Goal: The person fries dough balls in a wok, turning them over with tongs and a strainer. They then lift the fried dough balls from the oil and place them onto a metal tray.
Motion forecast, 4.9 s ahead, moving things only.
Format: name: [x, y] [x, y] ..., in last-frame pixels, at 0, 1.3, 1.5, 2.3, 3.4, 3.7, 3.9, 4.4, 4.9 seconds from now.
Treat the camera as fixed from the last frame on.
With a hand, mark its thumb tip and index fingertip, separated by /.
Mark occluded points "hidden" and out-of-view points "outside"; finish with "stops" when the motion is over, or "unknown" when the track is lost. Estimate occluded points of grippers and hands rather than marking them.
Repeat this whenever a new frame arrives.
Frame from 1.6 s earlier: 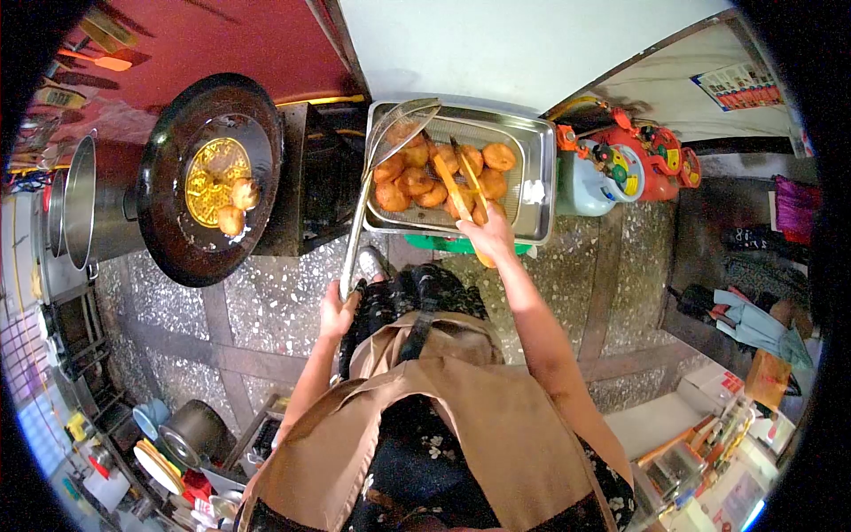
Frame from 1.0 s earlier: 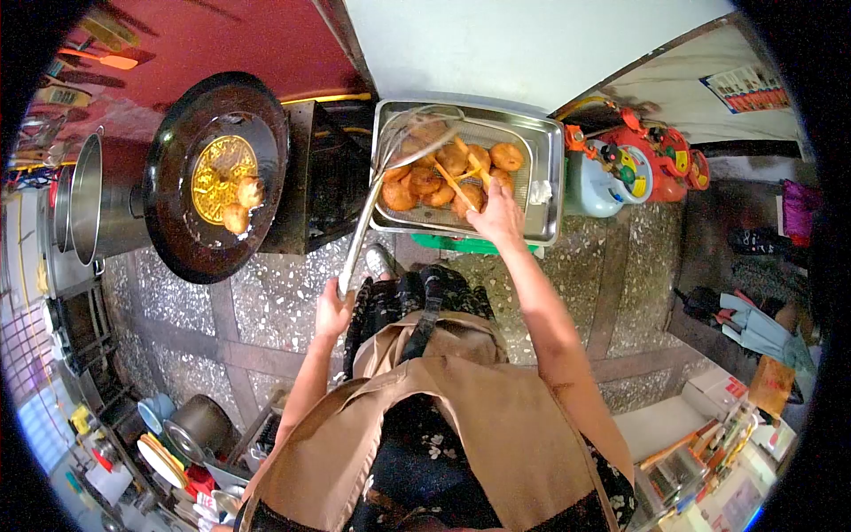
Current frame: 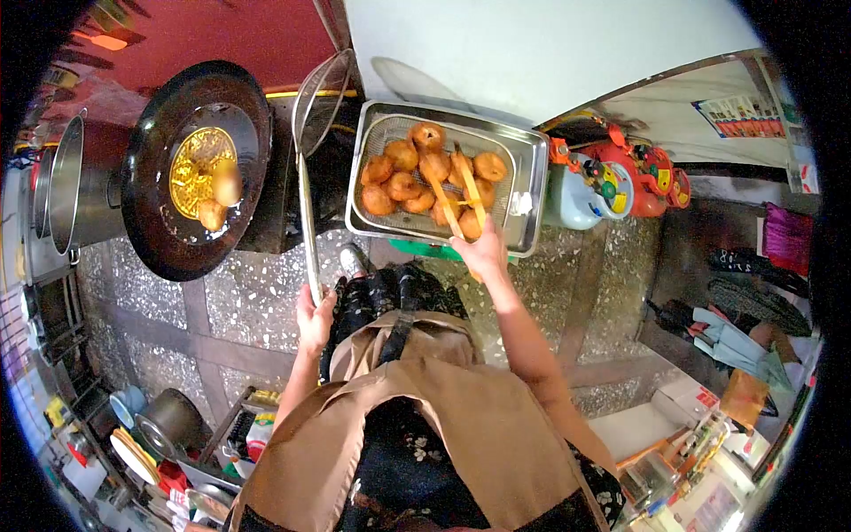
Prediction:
long-handled wire mesh strainer: [302, 157] [340, 151] [352, 153] [357, 160] [365, 158] stops
yellow bamboo tongs: [461, 206] [458, 200] [459, 200] [483, 192] [447, 202] [457, 208] [457, 211] [456, 205] [455, 195]
left hand: [333, 290]/[326, 288] [351, 293]/[343, 289] [356, 294]/[350, 290] [359, 300]/[354, 296] stops
right hand: [456, 238]/[490, 213] [456, 226]/[469, 211] [458, 227]/[470, 213] [494, 232]/[517, 194] [440, 227]/[463, 217] [445, 236]/[475, 221] [448, 240]/[482, 225] [446, 235]/[479, 218] [444, 223]/[473, 207]

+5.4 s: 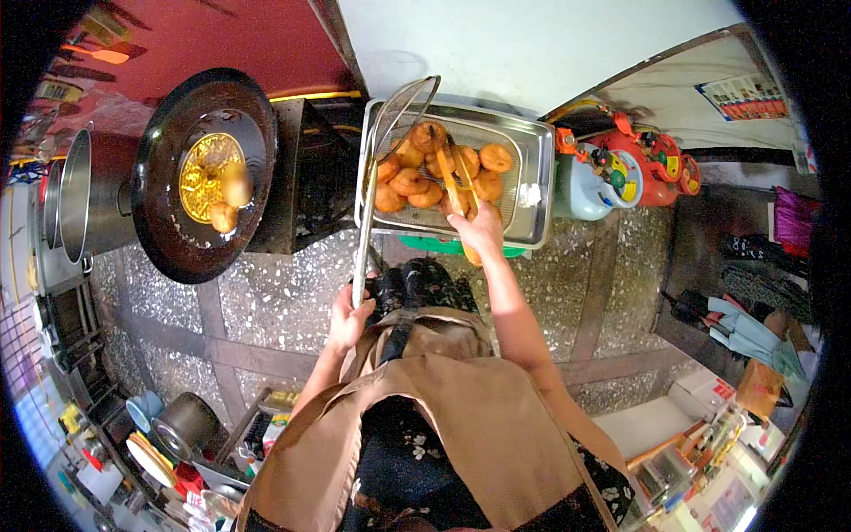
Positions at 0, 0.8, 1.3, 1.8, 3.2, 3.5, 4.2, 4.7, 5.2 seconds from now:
long-handled wire mesh strainer: [374, 162] [346, 162] [349, 160] [325, 171] [150, 232] [153, 245] [149, 251] [142, 256] [142, 255]
yellow bamboo tongs: [459, 189] [430, 211] [491, 230] [442, 203] [229, 229] [227, 227] [219, 219] [211, 211] [217, 203]
golden fried dough ball: [237, 189] [237, 189] [237, 189] [237, 189] [237, 189] [237, 189] [224, 173] [211, 168] [221, 168]
golden fried dough ball: [223, 215] [223, 215] [223, 215] [223, 215] [223, 215] [223, 215] [201, 191] [193, 198] [192, 197]
left hand: [372, 301]/[366, 294] [354, 304]/[349, 298] [361, 302]/[355, 301] [349, 324]/[350, 316] [178, 315]/[180, 314] [180, 329]/[182, 328] [183, 327]/[181, 331] [174, 327]/[170, 335] [171, 324]/[166, 330]
right hand: [454, 214]/[475, 202] [442, 245]/[464, 207] [496, 270]/[510, 238] [450, 235]/[466, 194] [242, 260]/[250, 208] [235, 256]/[250, 205] [220, 243]/[241, 218] [213, 240]/[236, 207] [225, 228]/[241, 186]

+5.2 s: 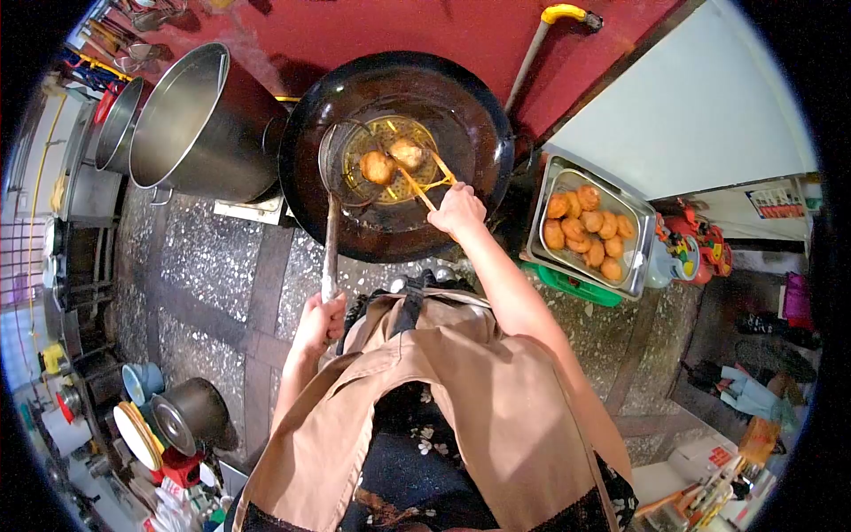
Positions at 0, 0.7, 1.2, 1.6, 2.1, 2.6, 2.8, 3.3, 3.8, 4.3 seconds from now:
long-handled wire mesh strainer: [332, 199] [340, 203] [346, 201] [352, 195] [365, 178] [378, 171] [378, 171] [379, 172] [374, 178] [379, 181]
yellow bamboo tongs: [433, 185] [428, 195] [434, 190] [435, 188] [402, 202] [453, 221] [450, 221] [450, 202] [455, 197] [452, 215]
golden fried dough ball: [407, 153] [409, 159] [406, 147] [404, 137] [381, 125] [391, 126] [393, 127] [397, 126] stops
golden fried dough ball: [376, 168] [376, 168] [377, 163] [375, 152] [382, 154] [403, 151] [404, 152] [408, 156] stops
left hand: [343, 295]/[335, 301] [349, 288]/[340, 298] [351, 296]/[350, 295] [363, 296]/[357, 305] [372, 281]/[369, 285] [382, 272]/[379, 276] [382, 271]/[380, 277] [385, 290]/[381, 293] stops
right hand: [439, 213]/[466, 180] [422, 216]/[447, 215] [434, 214]/[459, 203] [436, 212]/[443, 211] [417, 213]/[408, 226] [484, 251]/[466, 252] [481, 249]/[462, 248] [489, 210]/[452, 233] [509, 198]/[447, 235] [484, 235]/[453, 245]

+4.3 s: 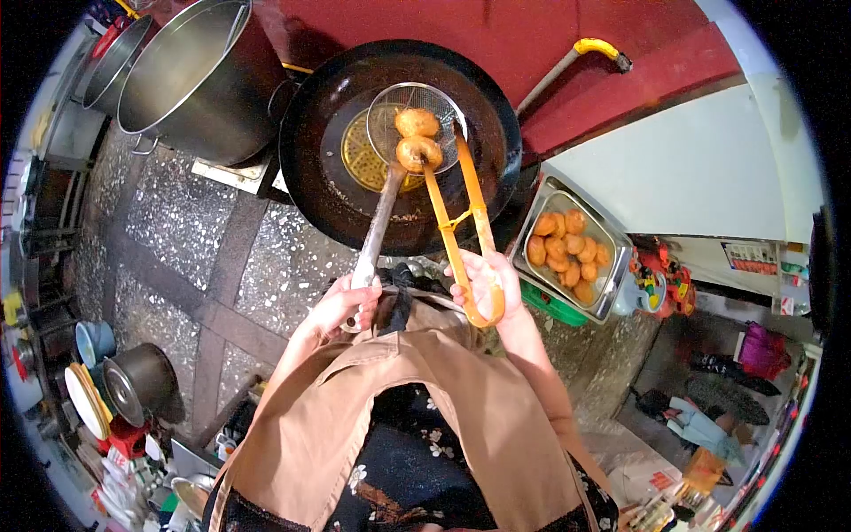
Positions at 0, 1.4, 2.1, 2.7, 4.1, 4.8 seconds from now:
long-handled wire mesh strainer: [396, 172] [398, 173] [400, 173] [395, 176] [382, 205] [371, 205]
yellow bamboo tongs: [460, 219] [458, 234] [449, 215] [443, 215] [482, 183] [467, 194]
golden fried dough ball: [416, 124] [419, 126] [422, 127] [418, 128] [419, 172] [410, 171]
golden fried dough ball: [419, 154] [420, 155] [417, 158] [415, 159] [404, 202] [396, 201]
left hand: [379, 285]/[374, 290] [378, 286]/[373, 291] [378, 289]/[374, 292] [377, 296]/[373, 296] [320, 312]/[315, 310] [314, 311]/[310, 306]
right hand: [489, 245]/[456, 249] [490, 265]/[456, 262] [467, 257]/[456, 246] [455, 261]/[451, 239] [518, 211]/[518, 161] [491, 229]/[506, 175]

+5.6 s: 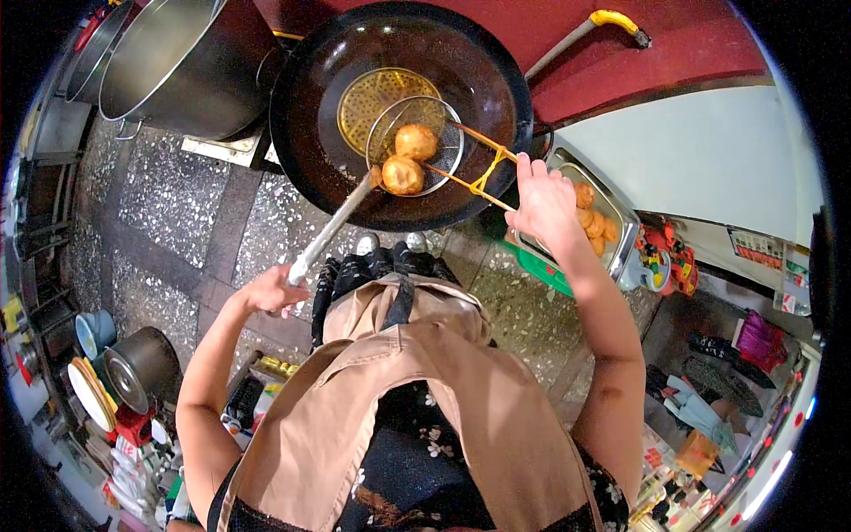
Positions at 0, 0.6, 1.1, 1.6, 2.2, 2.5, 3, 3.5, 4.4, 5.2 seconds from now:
long-handled wire mesh strainer: [374, 176] [365, 172] [375, 182] [374, 179] [371, 175] [374, 175] [385, 178] [381, 181] [367, 180] [349, 173]
yellow bamboo tongs: [489, 172] [487, 181] [483, 189] [488, 201] [499, 198] [491, 198] [495, 215] [486, 208] [463, 196] [441, 170]
golden fried dough ball: [416, 142] [407, 142] [412, 147] [425, 145] [425, 148] [426, 142] [439, 138] [434, 133] [424, 117] [383, 107]
golden fried dough ball: [402, 174] [395, 174] [408, 183] [412, 174] [404, 174] [410, 174] [421, 172] [416, 169] [401, 164] [383, 156]
left hand: [306, 292]/[299, 292] [292, 284]/[286, 284] [289, 293]/[291, 288] [294, 291]/[293, 285] [286, 284]/[281, 279] [292, 285]/[287, 282] [322, 303]/[313, 298] [324, 308]/[315, 303] [325, 314]/[321, 306] [313, 304]/[311, 300]
right hand: [517, 211]/[530, 152] [511, 217]/[529, 169] [512, 229]/[521, 179] [504, 237]/[514, 215] [519, 229]/[518, 206] [507, 224]/[504, 210] [520, 235]/[505, 236] [516, 227]/[487, 231] [485, 222]/[470, 222] [465, 185]/[454, 191]

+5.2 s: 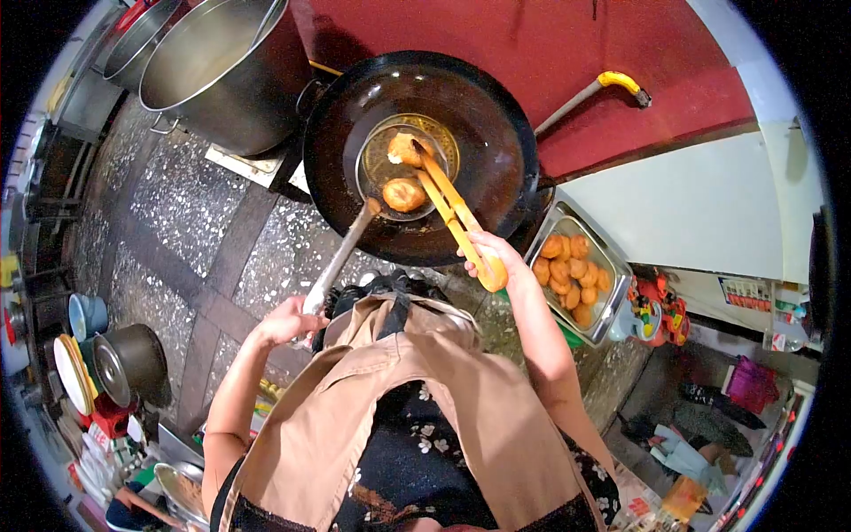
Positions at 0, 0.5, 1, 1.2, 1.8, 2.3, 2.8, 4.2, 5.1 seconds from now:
long-handled wire mesh strainer: [372, 206] [391, 196] [388, 185] [390, 187] [389, 211] [393, 218] [390, 218] [375, 210] [370, 210]
yellow bamboo tongs: [453, 213] [409, 223] [438, 201] [456, 185] [477, 181] [477, 188] [477, 196] [472, 189] [462, 170]
golden fried dough ball: [408, 150] [389, 152] [385, 141] [393, 139] [402, 162] [403, 173] [398, 172] [385, 161] [379, 161]
golden fried dough ball: [404, 194] [425, 169] [413, 156] [419, 160] [425, 188] [428, 195] [424, 196] [408, 185] [402, 183]
left hand: [324, 321]/[322, 317] [375, 306]/[368, 308] [378, 303]/[371, 308] [368, 311]/[361, 311] [340, 336]/[336, 332] stops
right hand: [473, 229]/[463, 233] [438, 237]/[401, 245] [435, 245]/[459, 208] [470, 224]/[492, 179] [511, 213]/[511, 164] unknown

